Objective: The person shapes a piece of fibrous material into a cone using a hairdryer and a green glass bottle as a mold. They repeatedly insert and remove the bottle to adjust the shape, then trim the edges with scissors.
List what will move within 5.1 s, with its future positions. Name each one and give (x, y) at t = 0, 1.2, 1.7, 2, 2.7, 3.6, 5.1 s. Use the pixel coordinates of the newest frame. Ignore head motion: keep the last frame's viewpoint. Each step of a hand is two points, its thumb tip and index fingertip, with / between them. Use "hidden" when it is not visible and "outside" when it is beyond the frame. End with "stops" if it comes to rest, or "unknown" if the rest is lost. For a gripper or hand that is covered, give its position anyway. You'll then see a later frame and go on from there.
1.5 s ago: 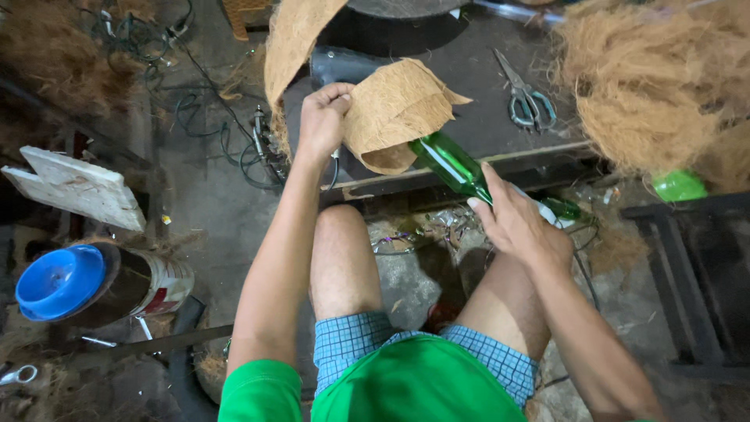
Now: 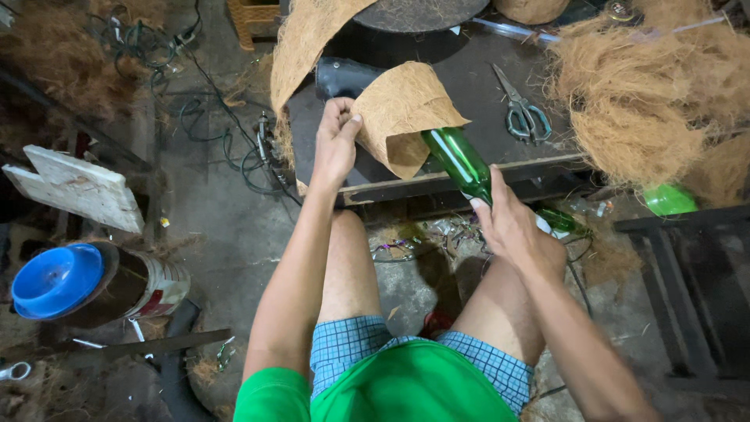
crown-shaped coconut fiber band: (404, 115) (405, 116) (406, 119) (406, 113) (402, 120) (400, 97) (405, 102)
green glass bottle: (459, 162) (453, 164) (444, 175) (451, 172) (448, 168) (445, 142) (419, 135)
left hand: (357, 120)/(359, 109) (354, 123)/(354, 114) (352, 127)/(353, 117) (355, 118)/(355, 107) (359, 128)/(362, 113) (375, 65)/(376, 49) (386, 72)/(390, 51)
right hand: (476, 201)/(492, 166) (460, 202)/(481, 173) (458, 211)/(475, 180) (467, 212)/(484, 182) (460, 207)/(477, 174) (465, 184)/(483, 149) (425, 166)/(438, 145)

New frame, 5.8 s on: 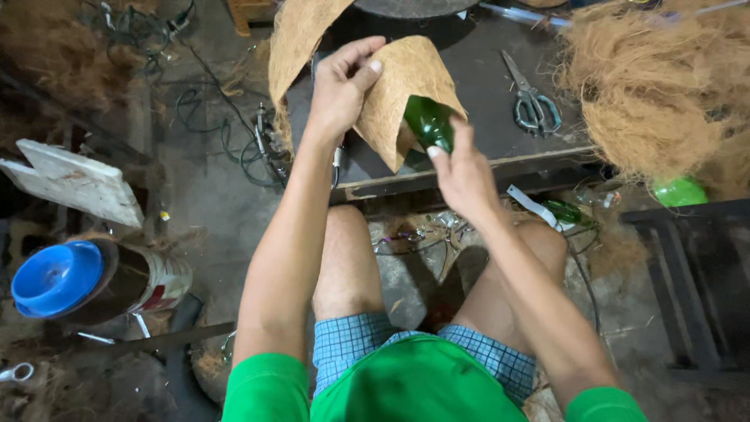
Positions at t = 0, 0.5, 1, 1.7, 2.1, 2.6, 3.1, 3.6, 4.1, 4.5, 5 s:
crown-shaped coconut fiber band: (404, 94) (375, 99) (364, 124) (408, 110) (421, 108) (420, 93) (418, 95) (440, 102) (453, 106) stops
green glass bottle: (430, 124) (463, 158) (500, 148) (500, 145) (483, 155) (466, 142) (476, 161) (467, 177) (447, 186) stops
left hand: (380, 62)/(383, 41) (322, 71)/(318, 44) (296, 137)/(290, 126) (357, 119)/(333, 85) (443, 33)/outside (379, 107)/(384, 90) (386, 72)/(398, 54) (415, 79)/(425, 54) (429, 85)/(441, 65) (428, 85)/(434, 65) (420, 89)/(428, 73)
right hand: (437, 149)/(454, 119) (493, 204)/(504, 166) (520, 201)/(529, 175) (513, 201)/(527, 176) (505, 193)/(509, 161) (486, 181)/(492, 155) (497, 207)/(510, 177) (485, 214)/(496, 184) (462, 220)/(472, 194) (459, 224)/(472, 194) (460, 226)/(475, 196)

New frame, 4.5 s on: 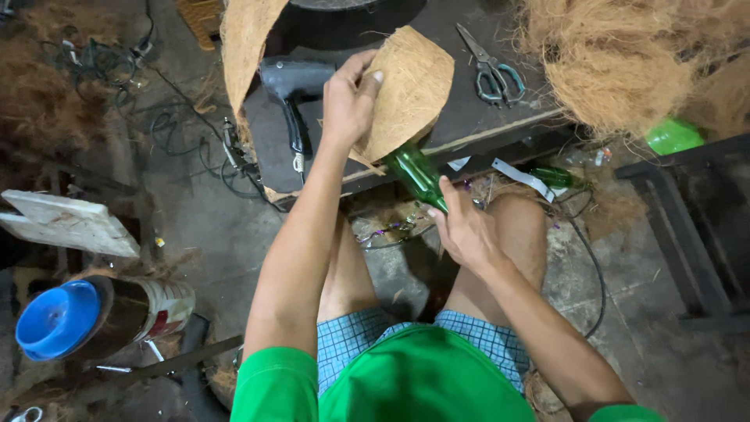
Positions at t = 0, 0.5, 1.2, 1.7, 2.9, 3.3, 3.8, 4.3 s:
crown-shaped coconut fiber band: (405, 93) (405, 96) (410, 92) (422, 92) (411, 87) (406, 98) stops
green glass bottle: (416, 175) (414, 176) (450, 150) (460, 149) (451, 145) (460, 150) (471, 144) (471, 143)
left hand: (377, 74)/(380, 53) (369, 80)/(374, 62) (374, 73)/(368, 37) (420, 149)/(405, 76) (400, 136)/(409, 86) (417, 130)/(426, 87) (436, 117)/(443, 79) (451, 113)/(439, 73)
right hand: (433, 211)/(443, 178) (433, 214)/(444, 181) (467, 194)/(482, 164) (476, 182)/(491, 151) (475, 183)/(485, 149) (477, 189)/(492, 156) (479, 182)/(496, 151) (478, 178)/(497, 153)

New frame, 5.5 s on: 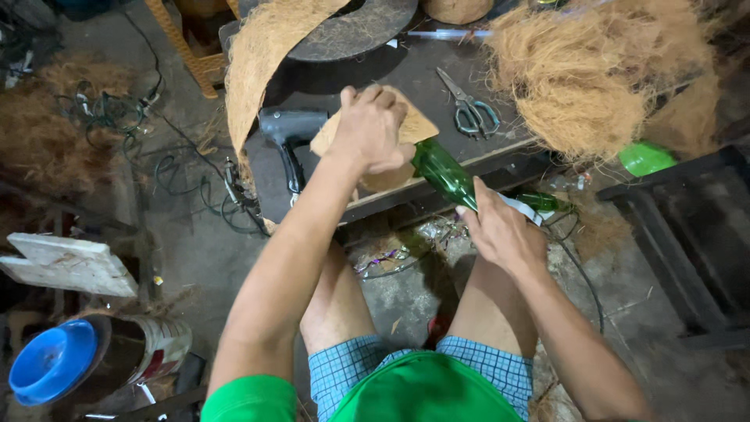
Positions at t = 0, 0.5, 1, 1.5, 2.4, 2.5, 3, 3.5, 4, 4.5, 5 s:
crown-shaped coconut fiber band: (381, 135) (361, 124) (359, 126) (374, 142) (393, 123) (389, 126) (373, 124) (375, 119) (378, 118) (370, 121) (383, 161)
green glass bottle: (445, 172) (439, 158) (420, 161) (421, 174) (427, 183) (419, 190) (404, 191) (420, 169) (414, 193) (423, 175) (451, 110)
left hand: (406, 147)/(400, 118) (428, 121)/(413, 111) (434, 132)/(409, 112) (409, 145)/(392, 121) (405, 164)/(394, 114) (399, 168)/(389, 119) (379, 174)/(359, 120) (391, 163)/(368, 123) (391, 160)/(369, 118) (381, 156)/(351, 114) (340, 172)/(322, 151)
right hand: (466, 214)/(476, 179) (457, 192)/(474, 160) (437, 195)/(452, 163) (433, 198)/(444, 165) (440, 222)/(455, 188) (434, 222)/(451, 191) (425, 230)/(438, 196) (437, 214)/(459, 180) (434, 230)/(449, 193) (443, 221)/(461, 191) (449, 168)/(455, 148)

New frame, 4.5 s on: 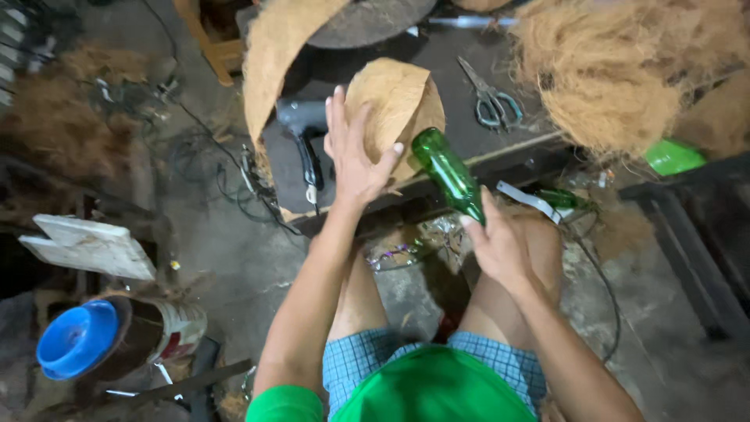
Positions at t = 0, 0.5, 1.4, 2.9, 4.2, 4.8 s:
crown-shaped coconut fiber band: (393, 115) (404, 156) (401, 148) (395, 131) (401, 145) (402, 143)
green glass bottle: (445, 171) (477, 104) (458, 70) (430, 105) (392, 90) (392, 90)
left hand: (402, 151)/(373, 107) (360, 166)/(342, 145) (371, 172)/(359, 145) (369, 163)/(340, 159) (399, 178)/(385, 167) (400, 178)/(392, 168)
right hand: (464, 219)/(482, 189) (471, 165)/(477, 144) (463, 121)/(465, 113) (447, 152)/(464, 118) (430, 179)/(436, 185) (426, 185)/(439, 188)

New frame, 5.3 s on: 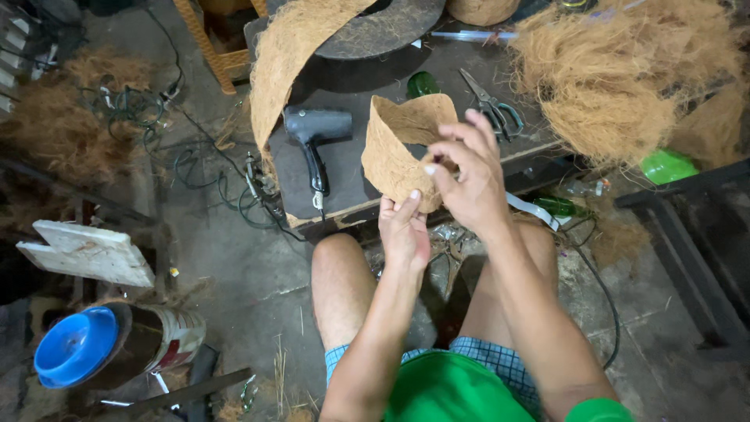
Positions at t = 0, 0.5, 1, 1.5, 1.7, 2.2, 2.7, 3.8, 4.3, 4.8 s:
crown-shaped coconut fiber band: (407, 152) (405, 151) (404, 149) (405, 148) (404, 147) (400, 148) (402, 139) (409, 137) stops
left hand: (419, 189)/(401, 179) (416, 186)/(401, 181) (411, 184)/(397, 179) (412, 182)/(399, 178) (410, 185)/(398, 182) (420, 190)/(405, 178) (420, 181)/(405, 173) (403, 185)/(371, 166) (411, 190)/(375, 170) (415, 192)/(391, 163)
right hand: (428, 163)/(432, 153) (427, 176)/(423, 171) (435, 176)/(431, 156) (430, 187)/(441, 165) (426, 185)/(440, 174) (428, 192)/(436, 176) (426, 205)/(428, 184) (447, 190)/(444, 177) (437, 176)/(435, 166) (428, 162)/(421, 161)

